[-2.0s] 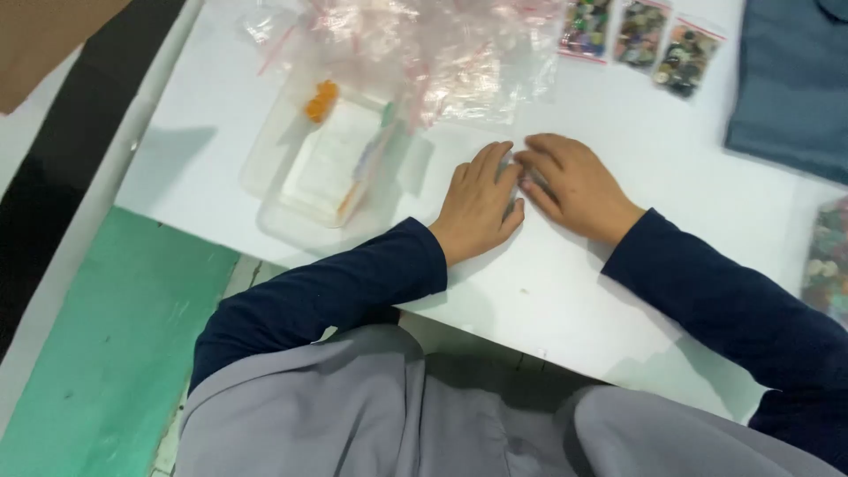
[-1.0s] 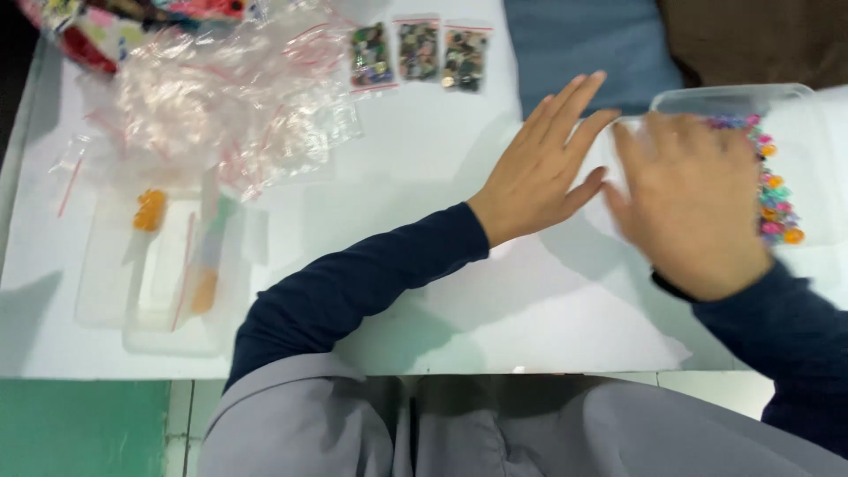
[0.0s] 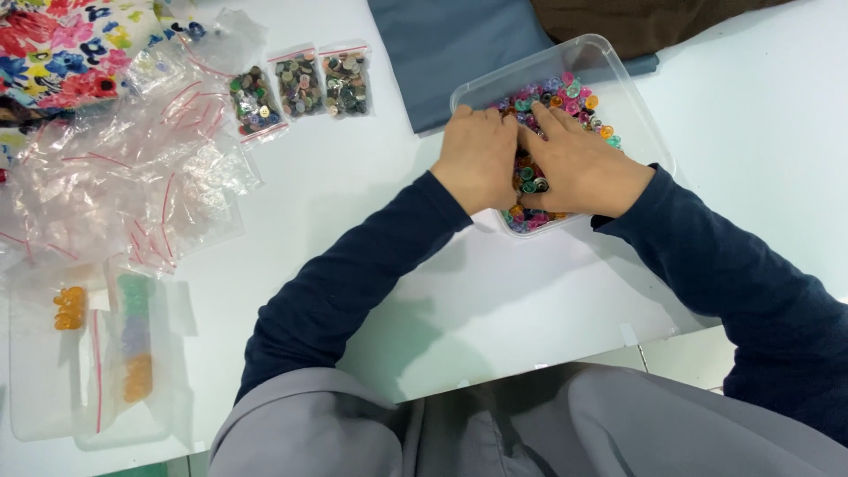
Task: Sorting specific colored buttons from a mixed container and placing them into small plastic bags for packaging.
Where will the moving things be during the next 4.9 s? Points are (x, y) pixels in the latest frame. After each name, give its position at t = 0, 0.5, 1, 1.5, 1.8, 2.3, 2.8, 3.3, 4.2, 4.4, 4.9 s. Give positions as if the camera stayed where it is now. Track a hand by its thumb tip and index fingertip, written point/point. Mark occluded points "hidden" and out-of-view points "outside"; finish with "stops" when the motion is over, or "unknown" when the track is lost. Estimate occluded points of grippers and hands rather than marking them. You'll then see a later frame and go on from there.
pink button: hidden hidden hidden hidden hidden hidden hidden hidden (522, 96) (525, 92) (428, 151)
handful of mixed buttons: hidden hidden (540, 133) (554, 98) (558, 94) (561, 99) (559, 102) (565, 111) hidden hidden hidden
left hand: (504, 185)/(504, 131) (514, 168)/(515, 121) (501, 146)/(518, 113) (508, 120)/(521, 96) (509, 115)/(525, 82) (520, 117)/(528, 92) (518, 99)/(533, 76) (544, 108)/(546, 91) (523, 109)/(524, 89) (528, 101)/(524, 77) (422, 158)/(420, 161)
right hand: (517, 205)/(519, 131) (526, 188)/(534, 129) (539, 158)/(533, 111) (541, 119)/(549, 93) (537, 105)/(548, 95) (556, 104)/(550, 80) (559, 78)/(531, 71) (554, 100)/(536, 84) (540, 105)/(535, 84) (537, 111)/(536, 83) (511, 93)/(502, 96)

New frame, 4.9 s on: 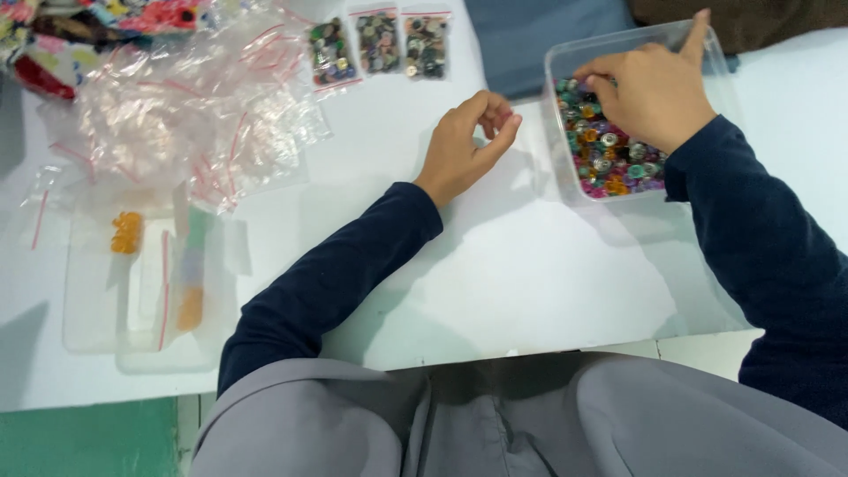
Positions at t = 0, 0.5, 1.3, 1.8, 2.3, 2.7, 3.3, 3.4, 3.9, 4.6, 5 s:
pink button: (513, 117) (431, 150) (439, 161) stops
pink button: (583, 85) (483, 131) (472, 151) stops
left hand: (515, 119)/(508, 124) (432, 156)/(432, 148) (443, 165)/(433, 157) (441, 170)/(433, 159) (454, 156)/(447, 134) (555, 116)/(583, 62) (589, 149)/(597, 95) (585, 148)/(594, 99) (576, 139)/(579, 116) (602, 123)/(622, 90) (593, 128)/(619, 90)
right hand: (593, 74)/(580, 77) (472, 142)/(465, 124) (472, 157)/(468, 135) (474, 160)/(465, 148) (474, 161)/(481, 119) (572, 125)/(576, 28) (594, 167)/(614, 87) (594, 170)/(611, 91) (598, 162)/(603, 118) (672, 49)/(634, 62) (657, 81)/(622, 66)

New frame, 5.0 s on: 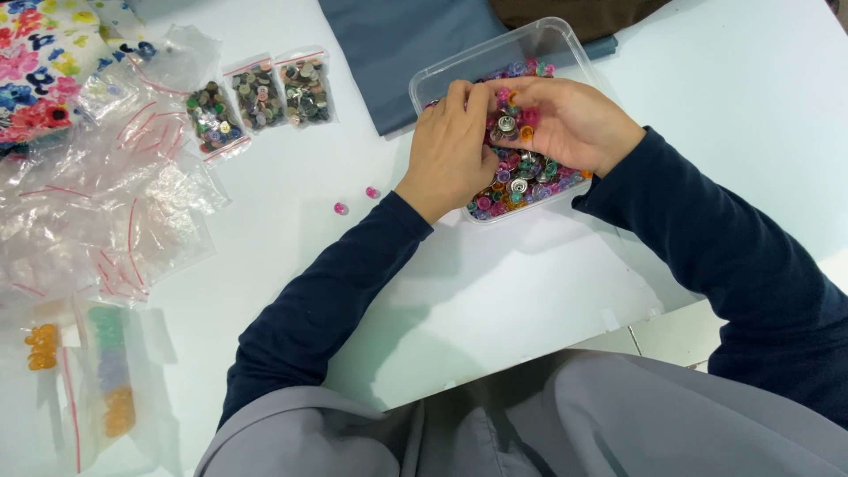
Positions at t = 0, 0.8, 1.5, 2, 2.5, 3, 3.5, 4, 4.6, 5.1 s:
pink button: hidden hidden (488, 109) (394, 129) (280, 227) stops
pink button: hidden hidden (501, 95) (439, 106) (279, 204) (293, 232) (298, 222) stops
left hand: (476, 149)/(487, 110) (491, 128)/(490, 121) (490, 121)/(491, 114) (384, 143)/(393, 132) (272, 238)/(264, 232) (273, 247)/(271, 235) (273, 245)/(269, 228) (276, 245)/(268, 229) (288, 241)/(273, 220) (302, 229)/(295, 220)
right hand: (512, 99)/(480, 88) (502, 98)/(475, 103) (504, 93)/(484, 91) (456, 112)/(427, 112) (287, 192)/(276, 202) (296, 229)/(293, 228) (302, 226)/(299, 217) (330, 217)/(325, 207) stops

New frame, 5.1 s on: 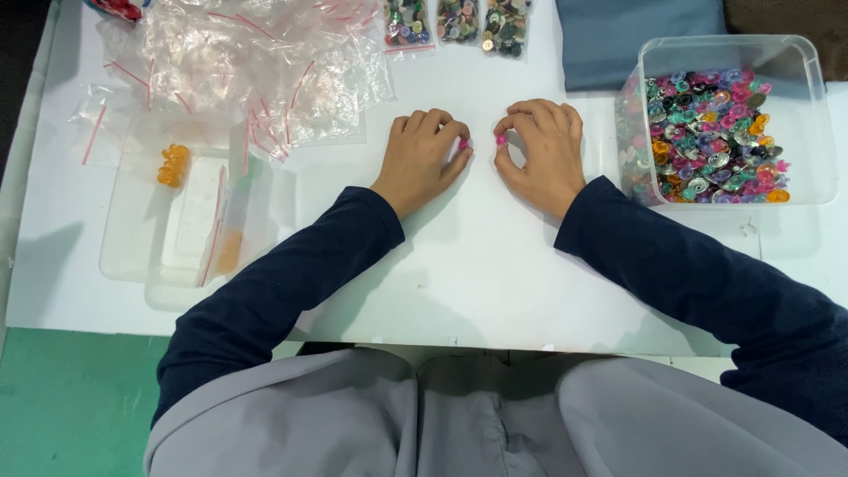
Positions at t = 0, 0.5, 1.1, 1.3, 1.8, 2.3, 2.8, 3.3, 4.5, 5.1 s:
pink button: hidden hidden hidden hidden hidden hidden hidden (743, 71) (768, 63) (772, 67)
handful of mixed buttons: hidden hidden hidden hidden hidden (711, 126) (740, 92) (754, 118) (761, 122) (761, 123)
left hand: (466, 150)/(463, 138) (502, 130)/(495, 102) (690, 171)/(686, 134) (650, 180)/(680, 107) (640, 175)/(685, 101) (671, 135)/(700, 104) (713, 113)/(741, 68) (744, 81)/(734, 76) (779, 63)/(724, 94) (778, 68)/(730, 85)
right hand: (502, 147)/(499, 137) (525, 146)/(533, 124) (723, 112)/(723, 72) (679, 162)/(685, 126) (661, 183)/(685, 130) (700, 149)/(702, 108) (741, 102)/(731, 87) (752, 80)/(730, 84) (755, 80)/(730, 81) (758, 73)/(747, 80)

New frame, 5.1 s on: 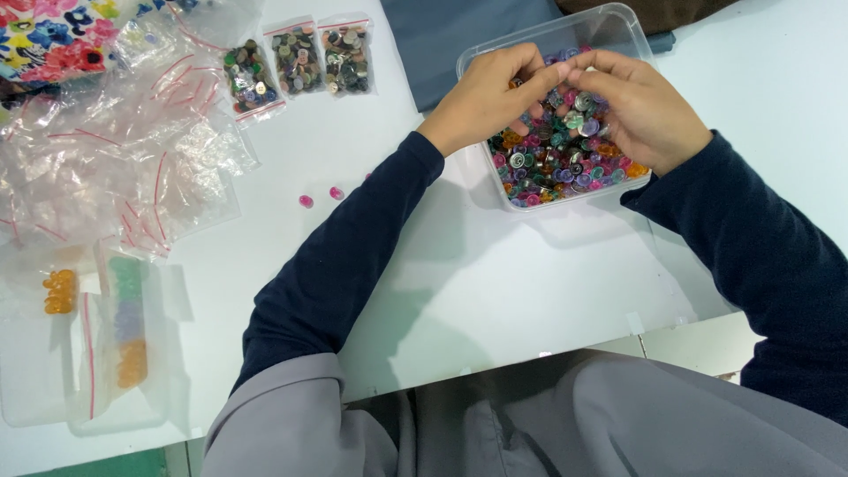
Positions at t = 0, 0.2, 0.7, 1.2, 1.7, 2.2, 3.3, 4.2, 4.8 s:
pink button: (560, 69) hidden hidden hidden hidden (501, 58) (366, 198) (367, 188) (363, 188)
pink button: hidden hidden hidden (555, 94) (559, 93) (552, 91) (389, 188) stops
left hand: (562, 71)/(534, 93) (556, 87)/(549, 82) (550, 93)/(559, 88) (543, 84)/(555, 85) (560, 64)/(567, 74) (496, 58)/(529, 52) (366, 200)/(366, 195) (367, 201)/(366, 176) (359, 200)/(368, 172)
right hand: (562, 71)/(556, 78) (565, 97)/(553, 84) (542, 123)/(553, 115) (566, 97)/(561, 83) (553, 99)/(550, 90) (542, 99)/(556, 77) (390, 192)/(400, 174) (396, 189)/(389, 177) (396, 189)/(391, 178)

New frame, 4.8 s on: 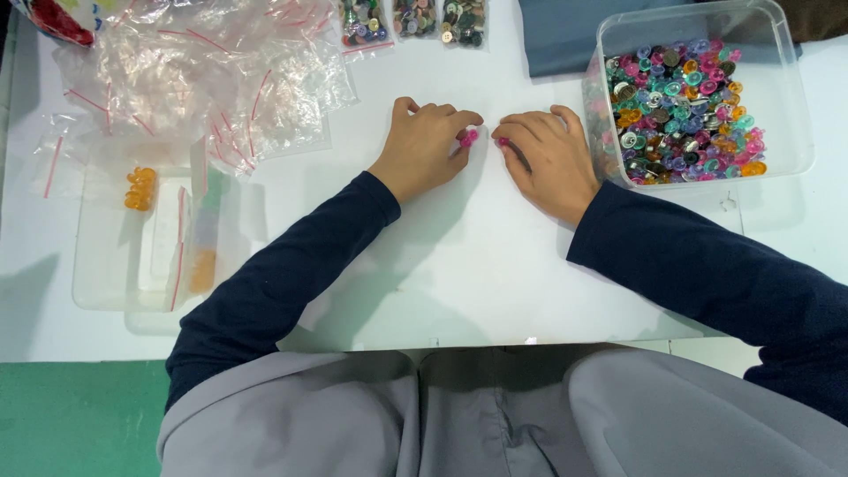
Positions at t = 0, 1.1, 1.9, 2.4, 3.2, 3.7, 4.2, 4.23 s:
pink button: (502, 140) (507, 139) hidden hidden (520, 131) stops
left hand: (461, 151)/(475, 125) (472, 156)/(480, 115) (623, 157)/(647, 91) (620, 134)/(614, 122) (667, 114)/(682, 78) (673, 104)/(687, 68) (658, 92)/(676, 86) (657, 93)/(676, 87)
right hand: (502, 147)/(497, 136) (505, 146)/(501, 124) (631, 158)/(638, 57) (632, 134)/(638, 116) (700, 59)/(686, 55) (692, 83)/(660, 54) (676, 85)/(651, 65) (675, 86)/(649, 67)

